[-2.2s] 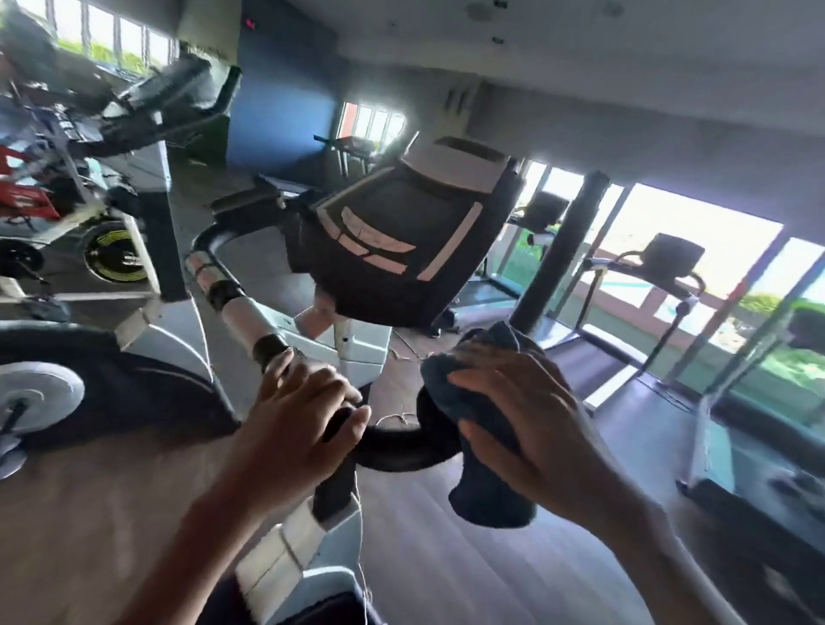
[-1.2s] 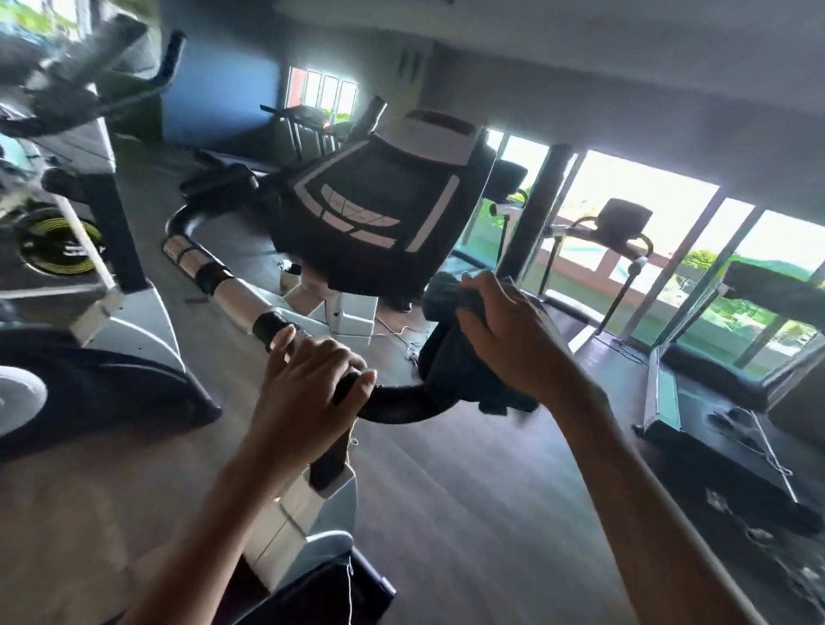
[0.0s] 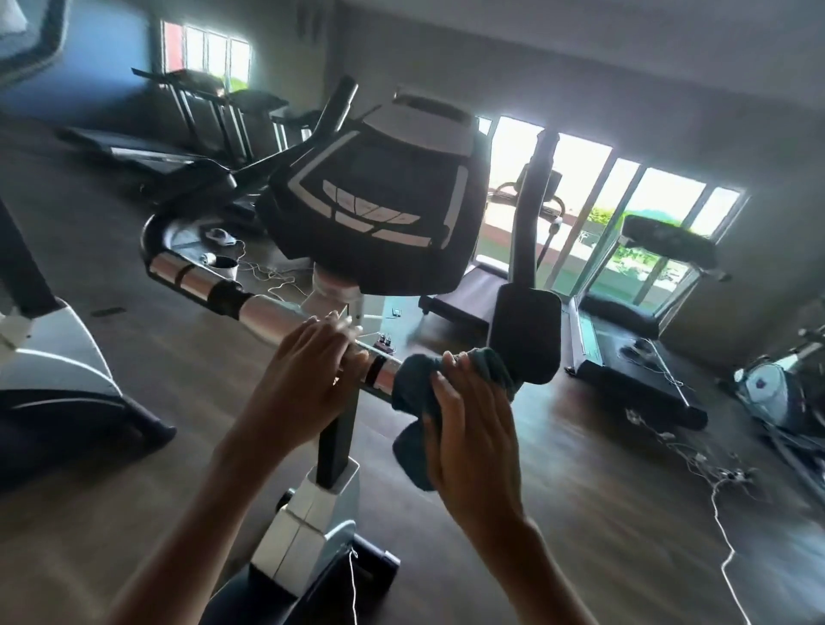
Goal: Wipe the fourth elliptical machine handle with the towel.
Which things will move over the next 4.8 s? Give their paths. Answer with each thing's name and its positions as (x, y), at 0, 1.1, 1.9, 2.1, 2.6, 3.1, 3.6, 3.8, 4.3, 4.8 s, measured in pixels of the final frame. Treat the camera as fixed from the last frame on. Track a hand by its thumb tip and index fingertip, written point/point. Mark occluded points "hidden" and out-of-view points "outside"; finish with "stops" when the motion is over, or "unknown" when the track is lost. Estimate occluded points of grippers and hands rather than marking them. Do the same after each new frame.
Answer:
blue towel: (425, 406) (405, 398) (474, 402) (418, 390) (375, 374) (361, 368) (389, 378) (362, 326) (318, 343) (317, 336)
left hand: (355, 352)/(351, 342) (354, 359)/(352, 338) (463, 376)/(439, 372) (406, 364)/(391, 350) (371, 348)/(362, 333) (358, 345)/(347, 329) (402, 348)/(371, 344) (367, 291)/(339, 297) (320, 311)/(316, 296) (320, 324)/(319, 308)
right hand: (423, 413)/(435, 377) (400, 390)/(426, 365) (507, 312)/(506, 304) (506, 326)/(510, 299) (484, 323)/(506, 315) (489, 330)/(509, 316) (490, 328)/(507, 316) (489, 329)/(508, 317) (488, 327)/(507, 326) (490, 329)/(510, 317)

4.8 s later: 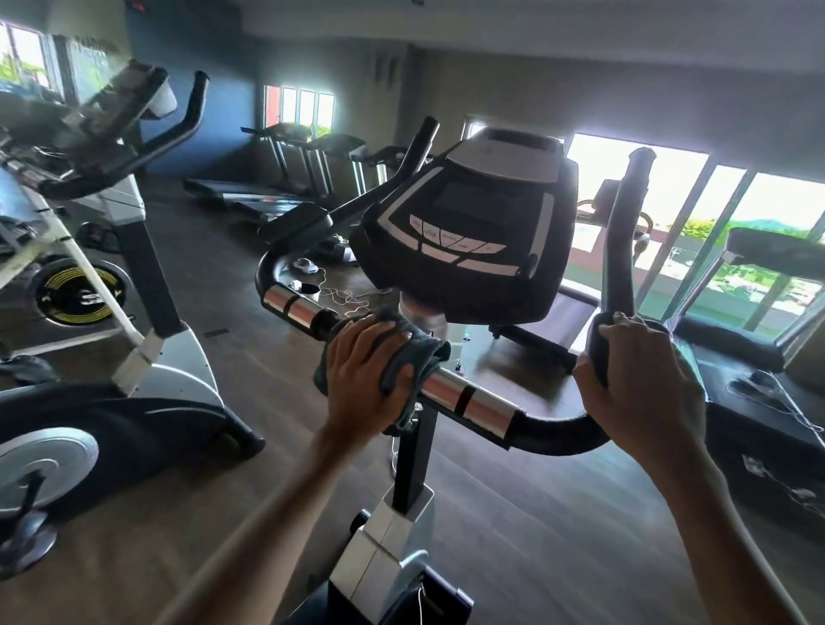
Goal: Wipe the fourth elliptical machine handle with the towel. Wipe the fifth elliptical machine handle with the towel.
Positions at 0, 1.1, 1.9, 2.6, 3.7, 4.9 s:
blue towel: (406, 363) (417, 419) outside (626, 617) (653, 440) outside
left hand: (409, 352)/(408, 336) (435, 387)/(400, 393) outside (640, 607)/(629, 585) (659, 432)/(654, 426) outside
right hand: (586, 362)/(608, 349) (606, 426)/(627, 397) outside outside (725, 509)/(730, 519) outside

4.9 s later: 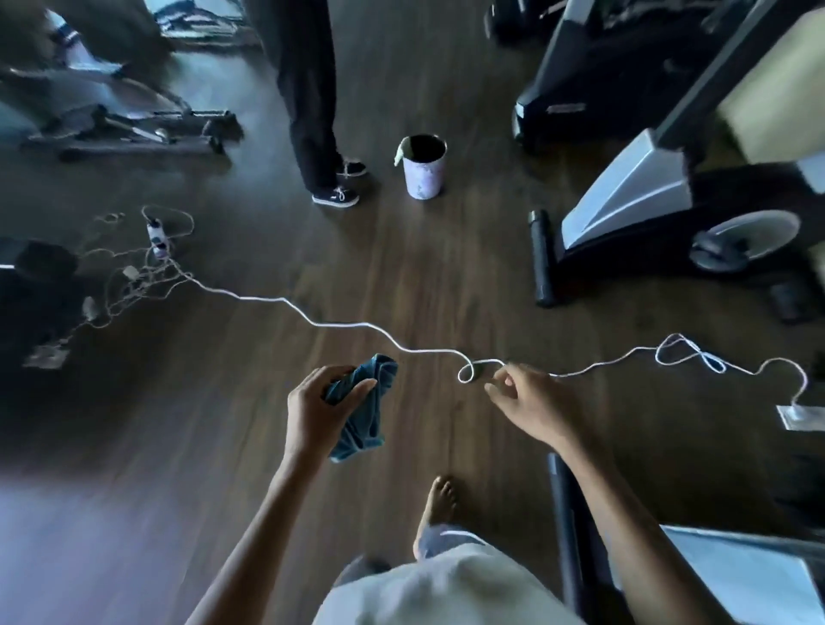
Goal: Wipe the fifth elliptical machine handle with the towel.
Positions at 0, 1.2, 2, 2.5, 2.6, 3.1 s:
blue towel: (361, 410) (529, 213) (606, 215) (784, 206) (822, 202) outside
left hand: (369, 386)/(357, 377) (545, 215)/(552, 205) (630, 219)/(636, 213) (821, 209)/outside outside outside
right hand: (487, 388)/(496, 384) (583, 253)/(589, 271) (634, 257)/(641, 279) outside outside outside

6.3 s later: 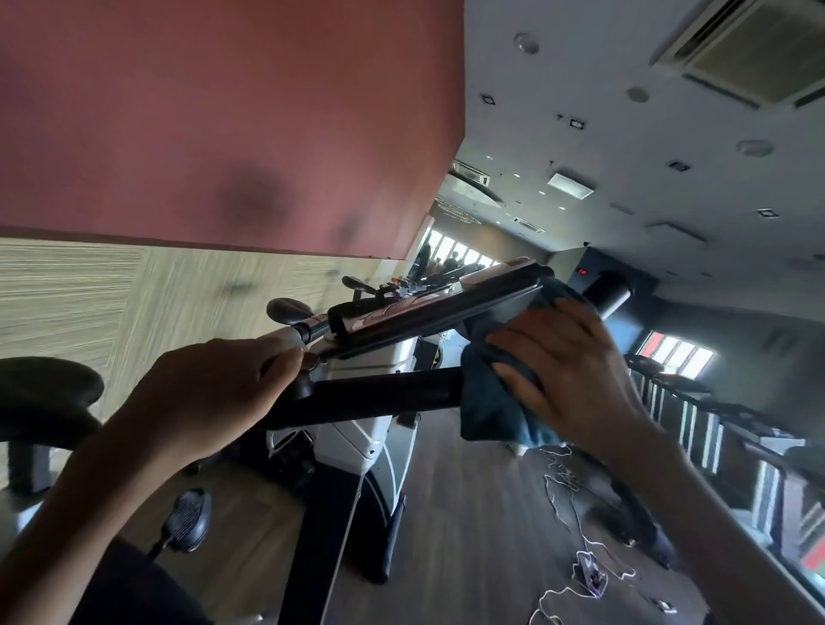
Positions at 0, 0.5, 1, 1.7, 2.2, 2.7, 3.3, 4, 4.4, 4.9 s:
blue towel: (500, 380) (374, 409) (349, 413) (398, 408) (400, 384) (191, 381) (188, 380) (167, 377) (188, 381) (212, 388)
left hand: (296, 346)/(291, 345) (286, 355)/(298, 370) (297, 403)/(308, 377) (266, 375)/(297, 362) (229, 357)/(287, 356) (198, 366)/(222, 393) (193, 376)/(214, 390) (192, 380)/(215, 391) (198, 381)/(230, 387) (196, 378)/(229, 383)
right hand: (498, 349)/(496, 330) (382, 360)/(393, 361) (366, 376)/(378, 361) (408, 369)/(418, 355) (408, 337)/(422, 337) (193, 344)/(241, 338) (196, 351)/(243, 347) (183, 353)/(229, 340) (202, 353)/(267, 343) (229, 348)/(293, 343)

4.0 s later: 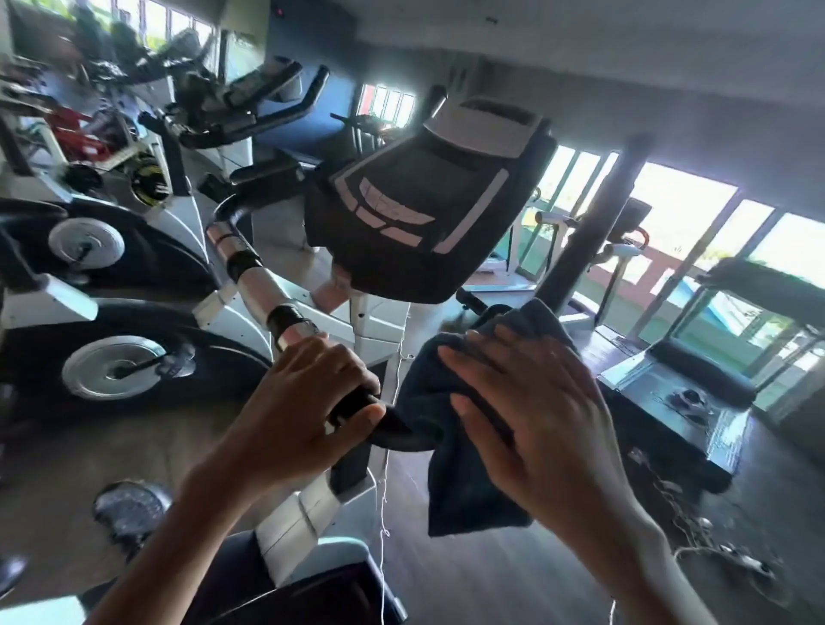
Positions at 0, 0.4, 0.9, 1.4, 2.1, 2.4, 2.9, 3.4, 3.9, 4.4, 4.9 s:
blue towel: (467, 419) (457, 407) (464, 394) (433, 420) (328, 417) (319, 411) (365, 433) (342, 424) (346, 419) (279, 345) (280, 343)
left hand: (375, 404)/(372, 394) (356, 401)/(356, 380) (355, 400)/(354, 378) (338, 387)/(355, 355) (299, 351)/(324, 312) (258, 315)/(295, 297) (366, 396)/(356, 365) (341, 395)/(343, 354) (349, 385)/(350, 365) (284, 286)/(292, 284) (285, 301)/(293, 292)
right hand: (463, 391)/(451, 347) (456, 376)/(474, 324) (461, 354)/(479, 308) (441, 400)/(456, 342) (324, 391)/(355, 359) (311, 399)/(351, 356) (476, 288)/(473, 260) (452, 333)/(483, 302) stops

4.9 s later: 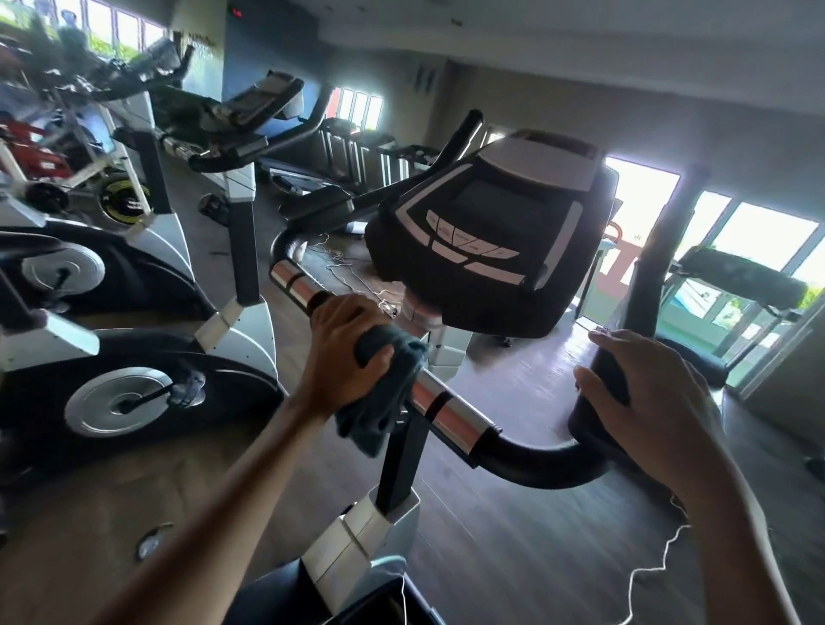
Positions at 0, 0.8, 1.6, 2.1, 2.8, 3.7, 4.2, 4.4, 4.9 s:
blue towel: (384, 384) (412, 409) (302, 311) (293, 292) (356, 351) (495, 471) (471, 458) (509, 484) (471, 456)
left hand: (389, 343)/(388, 332) (413, 362)/(407, 351) (290, 269)/(294, 266) (312, 253)/(308, 262) (351, 296)/(353, 299) (504, 419)/(489, 408) (476, 396)/(469, 388) (509, 431)/(498, 417) (477, 399)/(466, 393)
right hand: (579, 373)/(592, 339) (567, 369)/(590, 353) (407, 398)/(420, 361) (406, 399)/(417, 372) (452, 372)/(483, 344) (576, 353)/(599, 345) (575, 357)/(601, 356) (575, 357)/(603, 341) (581, 353)/(603, 334)

